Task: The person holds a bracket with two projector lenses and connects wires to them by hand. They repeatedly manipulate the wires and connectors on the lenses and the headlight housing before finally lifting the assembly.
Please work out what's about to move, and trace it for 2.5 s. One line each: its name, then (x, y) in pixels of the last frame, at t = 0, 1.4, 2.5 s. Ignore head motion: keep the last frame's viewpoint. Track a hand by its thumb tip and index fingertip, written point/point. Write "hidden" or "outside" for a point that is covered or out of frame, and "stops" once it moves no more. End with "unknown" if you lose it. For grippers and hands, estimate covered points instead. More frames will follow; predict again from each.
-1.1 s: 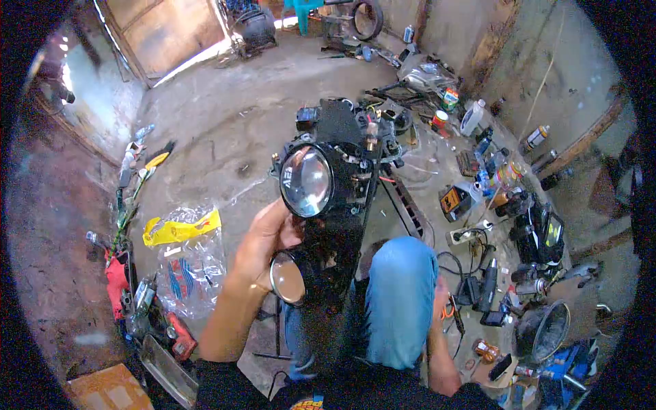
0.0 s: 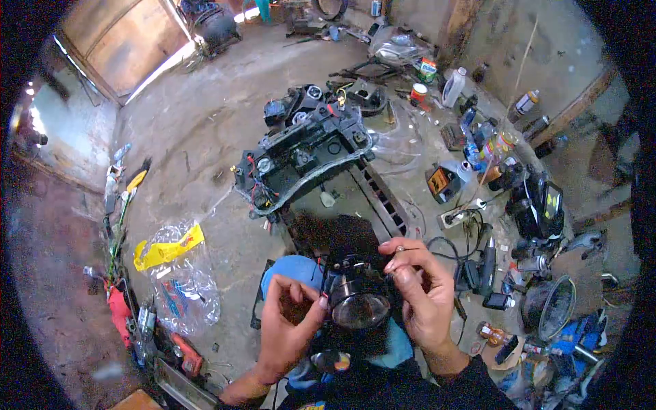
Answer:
black bracket with two projector lenses: (351, 302) (338, 317) (326, 313)
left hand: (324, 301)/(297, 297) (328, 328)/(329, 322) (325, 318)/(306, 319)
right hand: (396, 274)/(388, 267) (355, 266)/(357, 257) (339, 263)/(342, 246)

